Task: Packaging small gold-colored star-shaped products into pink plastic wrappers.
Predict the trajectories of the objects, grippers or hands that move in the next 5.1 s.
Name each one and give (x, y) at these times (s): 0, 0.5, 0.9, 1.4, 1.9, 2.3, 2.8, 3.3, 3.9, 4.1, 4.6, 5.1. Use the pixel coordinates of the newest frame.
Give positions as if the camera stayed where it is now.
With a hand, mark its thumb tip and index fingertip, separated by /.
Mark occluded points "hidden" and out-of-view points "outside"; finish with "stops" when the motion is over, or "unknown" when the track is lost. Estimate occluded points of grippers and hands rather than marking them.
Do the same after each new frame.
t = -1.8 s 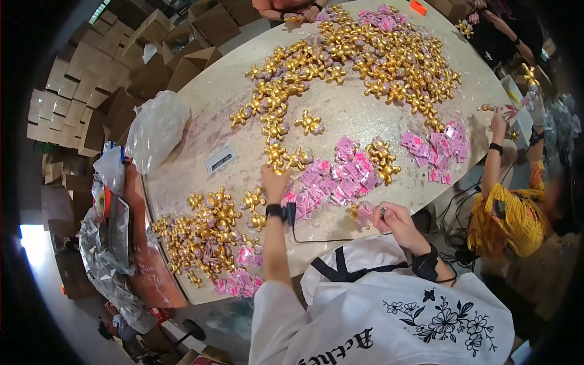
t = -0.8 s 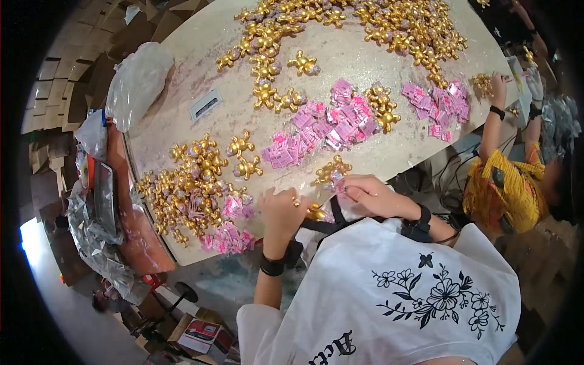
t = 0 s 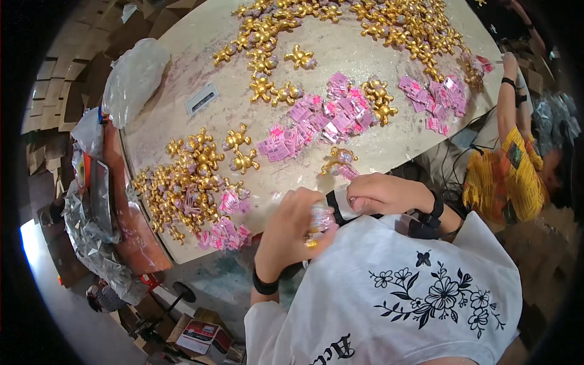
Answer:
bunch of gold ornaments with pink tags: (340, 164) (349, 174) (350, 174) (349, 175) (350, 175) (351, 175) (382, 179) (337, 128) (339, 161) (335, 169) (342, 191) (343, 192)
gold star-shaped bear ornament: (317, 224) (336, 233) (341, 233) (336, 231) (335, 231) (339, 234) (404, 65) (350, 188) hidden hidden hidden hidden
left hand: (328, 228)/(319, 202) (347, 236)/(338, 219) (350, 238)/(339, 223) (349, 238)/(334, 224) (345, 237)/(333, 225) (350, 240)/(335, 228) (267, 178)/(242, 138) (334, 165)/(341, 159) (353, 194)/(348, 189) (340, 187)/(333, 185) (352, 210)/(347, 209) (344, 216)/(341, 210)
right hand: (357, 205)/(357, 203) (358, 227)/(362, 224) (351, 228)/(357, 231) (349, 229)/(356, 231) (351, 227)/(355, 228) (354, 234)/(360, 233) (397, 105)/(399, 143) (368, 120)/(339, 115) (356, 162)/(343, 145) (354, 186)/(337, 157) (353, 193)/(333, 180) (344, 214)/(333, 200)

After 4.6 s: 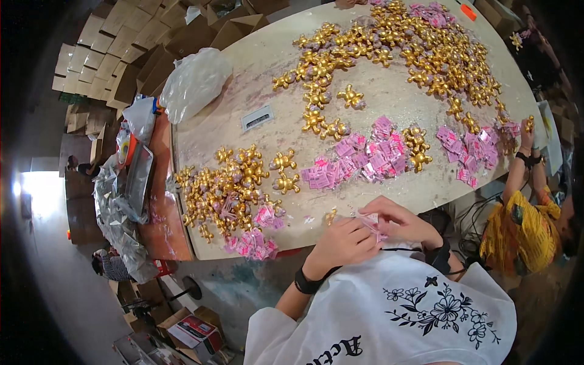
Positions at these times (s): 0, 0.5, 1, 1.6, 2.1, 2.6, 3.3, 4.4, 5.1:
bunch of gold ornaments with pink tags: (369, 223) (370, 224) (352, 208) (360, 204) (370, 205) (369, 210) (373, 204) (379, 203) (373, 206)
gold star-shaped bear ornament: (287, 183) (287, 183) (287, 183) (287, 183) (295, 180) (303, 191) (361, 228) (365, 230) (365, 231)
left hand: (374, 241)/(370, 239) (366, 245)/(365, 239) (362, 233)/(371, 226) (283, 180)/(268, 170) (306, 180)/(287, 178) (311, 191)/(296, 186) (364, 239)/(368, 222) (371, 237)/(369, 215) (370, 236)/(369, 223)
right hand: (378, 226)/(363, 212) (366, 243)/(360, 230) (370, 229)/(366, 217) (364, 230)/(361, 230) (377, 238)/(374, 234) (376, 234)/(380, 231) (375, 227)/(375, 223) (374, 224)/(377, 224) (375, 231)/(378, 224)

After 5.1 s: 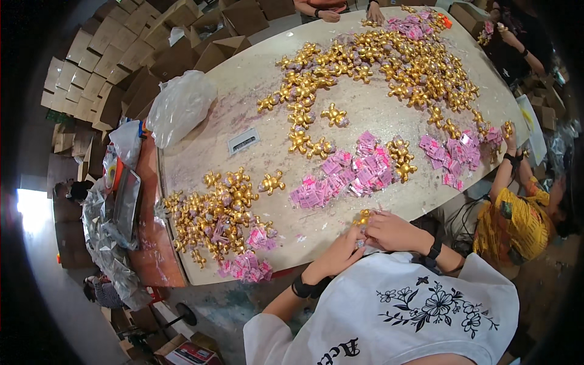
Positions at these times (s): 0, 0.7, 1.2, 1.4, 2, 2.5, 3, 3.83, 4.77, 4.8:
gold star-shaped bear ornament: (359, 244) (356, 238) (354, 240) (354, 240) (355, 238) hidden hidden (348, 239) (349, 233) (349, 233)
left hand: (364, 248)/(362, 236) (364, 244)/(360, 230) (358, 241)/(355, 234) (358, 241)/(355, 232) (359, 240)/(355, 231) (361, 241)/(360, 215) (359, 246)/(356, 217) (347, 248)/(349, 223) (348, 244)/(348, 220) (348, 243)/(347, 220)
right hand: (368, 243)/(370, 236) (363, 238)/(363, 230) (357, 229)/(357, 235) (360, 234)/(355, 237) (359, 234)/(363, 241) (362, 235)/(367, 237) (365, 240)/(366, 244) (363, 223)/(370, 233) (365, 217)/(369, 225) (364, 217)/(369, 224)

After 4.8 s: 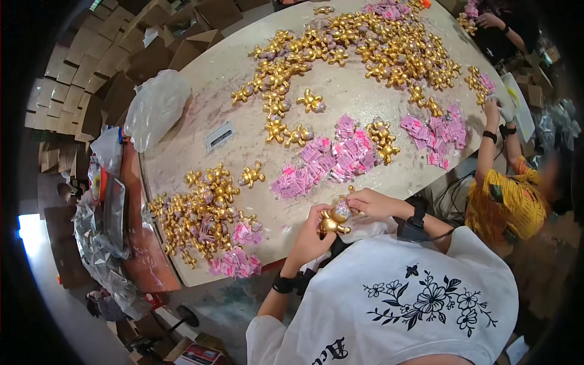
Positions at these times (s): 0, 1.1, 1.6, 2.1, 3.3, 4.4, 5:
bunch of gold ornaments with pink tags: (348, 196) (343, 199) (329, 207) (333, 211) (329, 196) (331, 200) (335, 198)
gold star-shaped bear ornament: (333, 221) (339, 232) hidden hidden hidden hidden hidden
left hand: (332, 232)/(329, 207) (322, 209)/(327, 198) (308, 206)/(314, 199) (295, 207)/(297, 199) (319, 201)/(316, 202) (315, 211)/(314, 207) (338, 208)/(331, 200)
right hand: (347, 203)/(353, 211) (347, 181)/(333, 181) (329, 220)/(318, 186) (324, 211)/(320, 201) (330, 181)/(318, 183) (336, 216)/(328, 181) (343, 210)/(334, 191)

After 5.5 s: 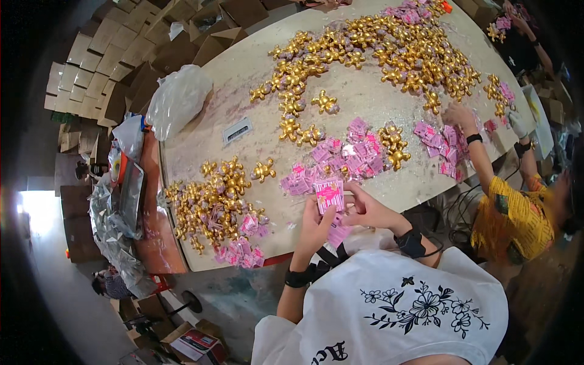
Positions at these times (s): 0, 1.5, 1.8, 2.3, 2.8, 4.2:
bunch of gold ornaments with pink tags: (330, 201) (342, 209) (344, 197) (332, 195) (339, 204) (310, 232)
left hand: (334, 209)/(328, 197) (338, 222)/(329, 197) (335, 208)/(336, 200) (324, 205)/(321, 205) (319, 206)/(319, 201) (275, 199)/(267, 188)
right hand: (342, 220)/(334, 187) (348, 200)/(348, 201) (349, 195)/(347, 190) (335, 193)/(331, 179) (344, 206)/(347, 198) (297, 218)/(297, 223)

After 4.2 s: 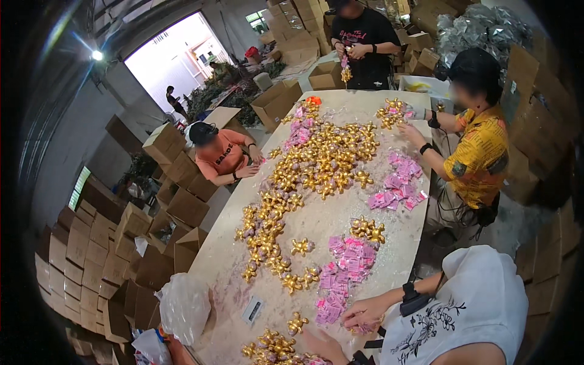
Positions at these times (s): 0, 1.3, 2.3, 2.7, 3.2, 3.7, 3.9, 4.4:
bunch of gold ornaments with pink tags: (363, 327) (371, 317) (348, 273) (378, 271) (374, 247) (365, 280) (362, 290) (361, 286)
gold star-shaped bear ornament: (292, 282) (292, 282) (292, 282) (292, 282) (302, 291) (312, 312) (319, 304) (378, 313)
left hand: (321, 335)/(308, 333) (343, 309)/(329, 299) (349, 322)/(348, 319) (303, 292)/(288, 286) (315, 291)/(300, 290) (312, 321)/(311, 316) (326, 323)/(320, 309) (386, 330)/(371, 308)
right hand: (345, 326)/(349, 330) (350, 305)/(350, 307) (358, 285)/(367, 301) (371, 281)/(368, 296) (373, 254)/(369, 266) (352, 274)/(358, 282) (353, 286)/(354, 290) (379, 303)/(375, 304)

